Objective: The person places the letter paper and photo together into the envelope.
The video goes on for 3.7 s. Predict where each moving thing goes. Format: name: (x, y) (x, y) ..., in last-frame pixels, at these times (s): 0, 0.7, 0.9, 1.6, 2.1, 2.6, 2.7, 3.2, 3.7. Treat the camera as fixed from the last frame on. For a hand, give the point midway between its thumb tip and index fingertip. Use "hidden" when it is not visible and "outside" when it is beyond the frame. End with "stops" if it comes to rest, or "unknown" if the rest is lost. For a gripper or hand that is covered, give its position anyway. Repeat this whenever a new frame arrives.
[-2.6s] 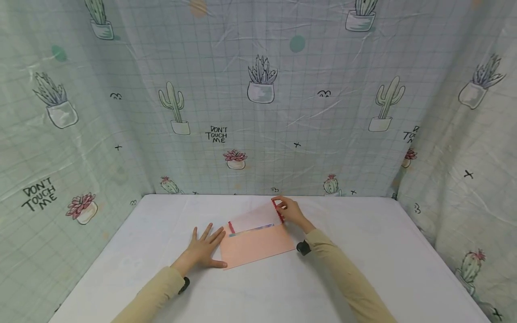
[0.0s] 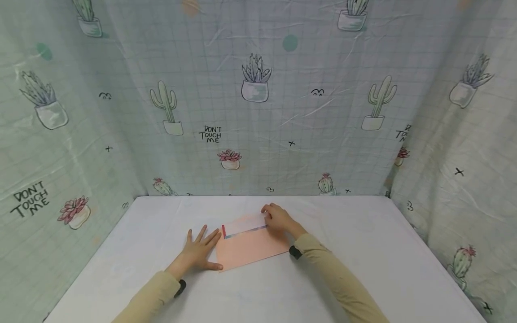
folded pale pink letter paper with red edges: (245, 224) (242, 227) (242, 228) (239, 230) (238, 231) (238, 233) (238, 232) (238, 233) hidden
right hand: (262, 216) (249, 223) (246, 225) (242, 230) (242, 237) stops

